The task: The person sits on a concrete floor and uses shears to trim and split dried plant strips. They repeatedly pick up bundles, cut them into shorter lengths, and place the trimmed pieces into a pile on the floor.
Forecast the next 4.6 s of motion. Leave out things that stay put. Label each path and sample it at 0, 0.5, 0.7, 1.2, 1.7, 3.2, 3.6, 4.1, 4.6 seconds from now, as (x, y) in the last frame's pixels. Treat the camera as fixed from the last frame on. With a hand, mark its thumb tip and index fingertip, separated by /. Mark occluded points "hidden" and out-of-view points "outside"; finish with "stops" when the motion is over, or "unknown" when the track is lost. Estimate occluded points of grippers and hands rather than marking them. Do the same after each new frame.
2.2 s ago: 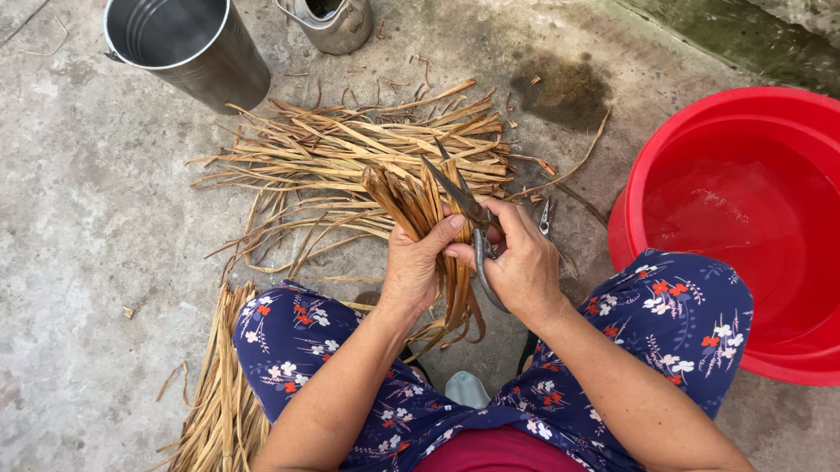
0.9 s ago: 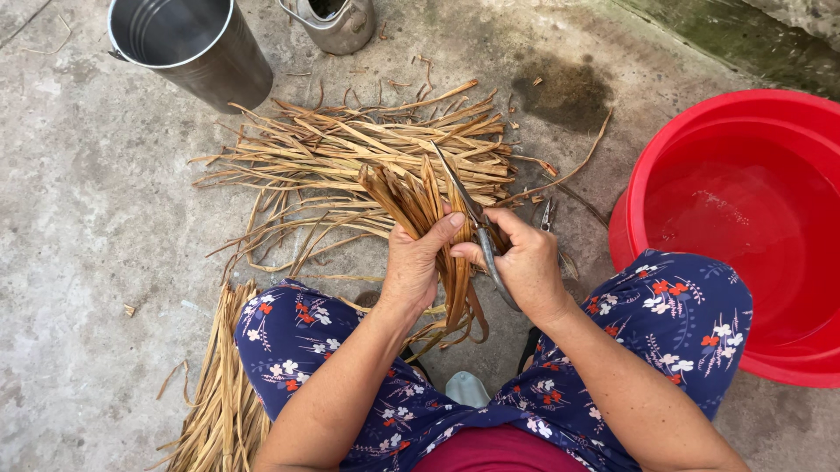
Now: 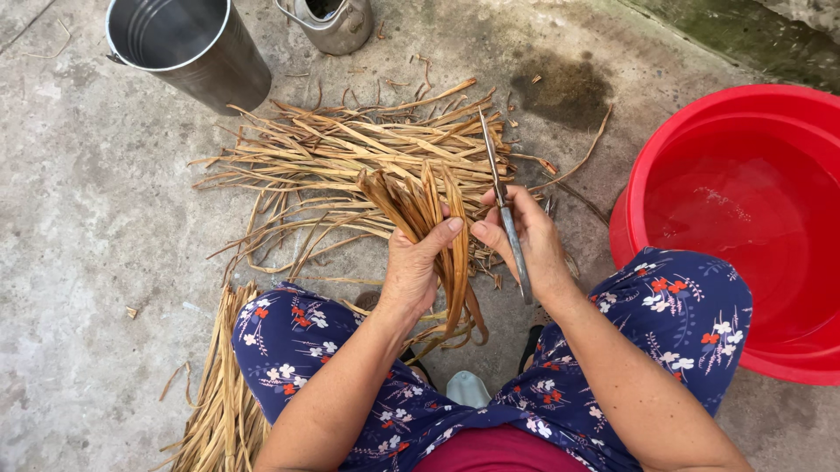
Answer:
large metal shears: (505, 212) (508, 219) (496, 220) (523, 192) (510, 216) (540, 206) (517, 214) (541, 183) (528, 195)
bundle of dried plant strips: (430, 236) (459, 252) (466, 252) (464, 246) (440, 234) (463, 246) (476, 220) (465, 248) (456, 248)
left hand: (458, 223)/(447, 212) (481, 235)/(482, 230) (481, 244)/(475, 211) (481, 247)/(485, 219) (458, 225)/(459, 209) (485, 233)/(494, 223) (484, 236)/(476, 202) (473, 236)/(484, 223) (488, 241)/(480, 222)
right hand: (471, 227)/(483, 200) (475, 237)/(486, 205) (463, 236)/(486, 195) (488, 228)/(497, 188) (480, 240)/(486, 203) (500, 211)/(523, 182) (478, 223)/(502, 187) (500, 220)/(508, 184) (486, 225)/(504, 190)

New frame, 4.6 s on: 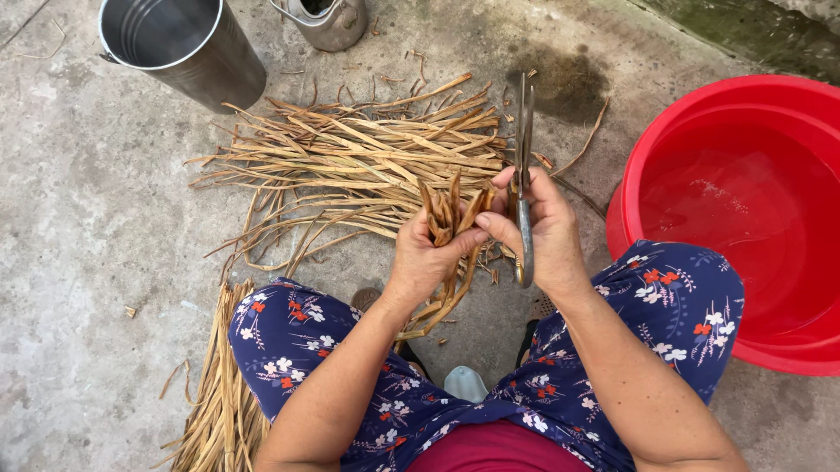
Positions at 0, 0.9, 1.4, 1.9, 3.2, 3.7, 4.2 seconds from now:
large metal shears: (521, 187) (474, 220) (474, 219) (475, 221) (671, 132) (610, 194) (642, 176)
bundle of dried plant strips: (450, 243) (428, 233) (430, 235) (433, 241) (548, 171) (420, 182) (288, 159)
left hand: (482, 235)/(474, 216) (445, 209)/(444, 196) (447, 211)/(444, 197) (453, 216)/(448, 194) (501, 241)/(514, 255) (329, 131)/(339, 116) (290, 149)/(321, 137)
right hand: (479, 219)/(496, 183) (443, 252)/(476, 202) (435, 255)/(472, 199) (448, 246)/(470, 212) (573, 153)/(602, 128) (555, 185)/(558, 172) (609, 160)/(638, 149)

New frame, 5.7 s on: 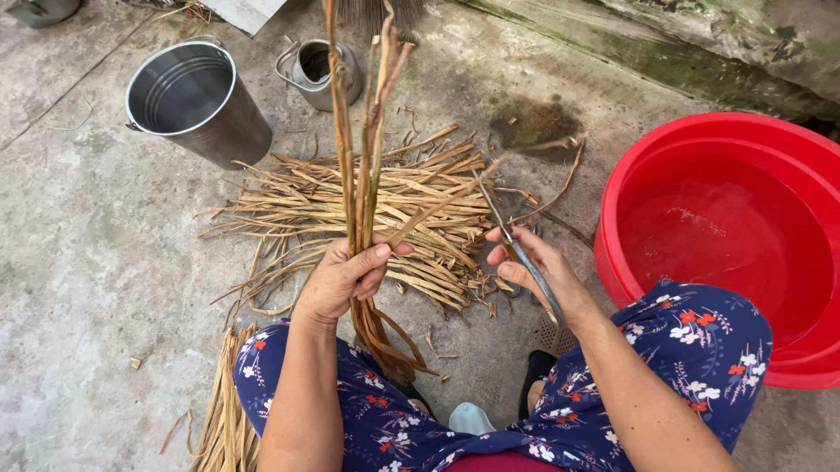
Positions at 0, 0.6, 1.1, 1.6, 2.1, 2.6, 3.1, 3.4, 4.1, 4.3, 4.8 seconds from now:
large metal shears: (514, 245) (542, 247) (523, 248) (523, 257) (518, 252) (523, 257) (536, 251) (560, 232) (539, 251) (534, 251) (544, 260)
bundle of dried plant strips: (360, 223) (398, 239) (431, 249) (428, 249) (437, 259) (437, 259) (426, 253) (433, 272) (438, 276) (437, 273) (401, 259)
left hand: (385, 248)/(402, 250) (400, 265)/(419, 290) (415, 279)/(440, 307) (416, 278)/(440, 298) (429, 291)/(449, 305) (429, 288)/(449, 303) (415, 284)/(441, 298) (416, 306)/(439, 320) (417, 315)/(400, 340) (417, 311)/(421, 331) (385, 289)/(402, 311)
right hand: (499, 270)/(494, 240) (514, 271)/(521, 224) (502, 290)/(517, 228) (502, 293)/(517, 247) (495, 299)/(511, 237) (500, 295)/(512, 243) (510, 296)/(526, 231) (535, 270)/(541, 229) (523, 291)/(518, 255) (519, 293)/(519, 264) (529, 303)/(530, 255)

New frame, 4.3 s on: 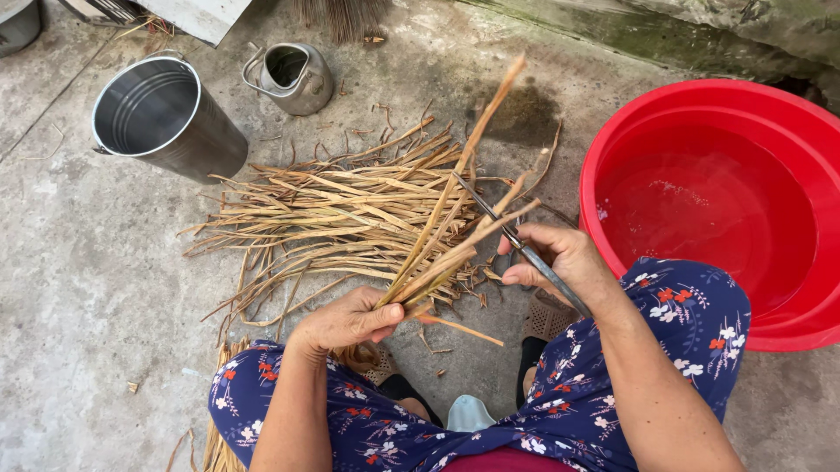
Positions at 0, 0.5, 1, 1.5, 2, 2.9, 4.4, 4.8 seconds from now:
large metal shears: (516, 237) (526, 245) (529, 224) (562, 197) (551, 197) (532, 158) (554, 130) (568, 139)
bundle of dried plant strips: (420, 269) (382, 258) (417, 272) (418, 268) (382, 238) (493, 199) hidden hidden
left hand: (403, 309)/(411, 329) (367, 290)/(388, 310) (396, 307)/(423, 320) (403, 306)/(425, 320) (404, 270)/(410, 272) (498, 287)/(479, 239) (250, 391)/(285, 404) (297, 250)/(288, 240)
right hand: (504, 281)/(502, 252) (514, 291)/(512, 242) (511, 255)/(511, 233) (538, 231)/(543, 195) (511, 238)/(520, 198) (491, 169)/(491, 152) (551, 164)/(545, 155) (566, 173)/(560, 162)

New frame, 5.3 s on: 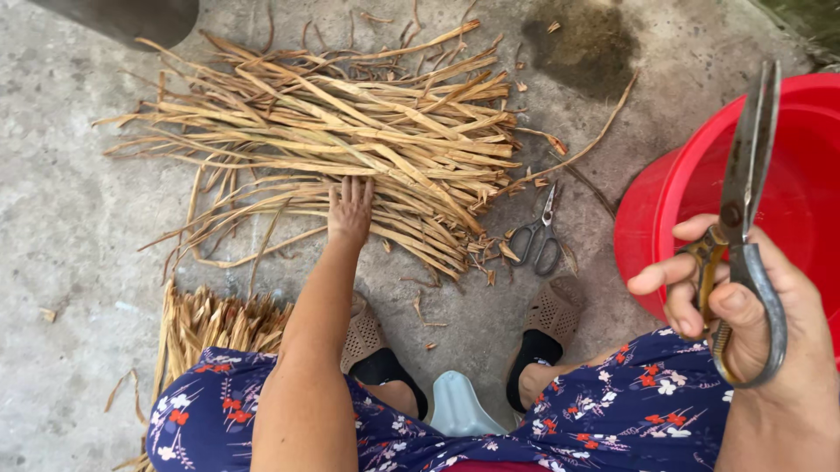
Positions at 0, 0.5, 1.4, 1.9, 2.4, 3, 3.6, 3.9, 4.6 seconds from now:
large metal shears: (735, 229) (730, 227) (596, 244) (629, 219) (638, 211) (607, 222) (632, 234) (621, 243) (562, 266)
bundle of dried plant strips: (335, 207) (332, 218) (447, 244) (504, 279) (546, 301) (512, 310) (504, 297) (498, 296) (468, 273)
left hand: (371, 199)/(375, 156) (379, 219)/(389, 195) (467, 213)/(479, 202) (508, 271)/(517, 246) (531, 329)/(531, 290) (530, 296)/(545, 270) (522, 294)/(527, 272) (520, 290)/(520, 262) (483, 254)/(481, 232)
right hand: (725, 284)/(686, 229) (720, 278)/(679, 229) (559, 242)/(570, 201) (575, 226)/(595, 186) (579, 258)/(596, 183) (556, 267)/(592, 194) (577, 266)/(607, 219) (561, 281)/(597, 232) (526, 320)/(562, 237)

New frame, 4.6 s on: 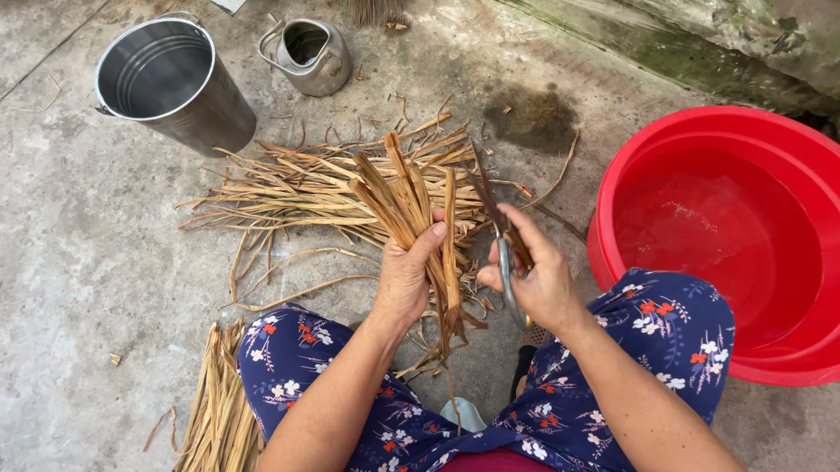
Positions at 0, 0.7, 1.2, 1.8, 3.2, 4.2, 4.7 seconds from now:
large metal shears: (501, 229) (482, 237) (483, 235) (478, 237) (558, 200) (551, 206) (544, 205)
bundle of dried plant strips: (427, 236) (435, 235) (436, 236) (430, 237) (458, 255) (462, 257) (454, 255)
left hand: (441, 227)/(440, 215) (452, 232)/(452, 219) (454, 235)/(455, 223) (450, 233)/(450, 220) (477, 244)/(491, 229) (488, 261)/(483, 251) (482, 263)/(481, 243)
right hand: (480, 275)/(500, 210) (458, 280)/(482, 219) (454, 288)/(483, 218) (456, 283)/(477, 224) (514, 214)/(554, 179) (503, 229)/(533, 192) (500, 236)/(523, 196)

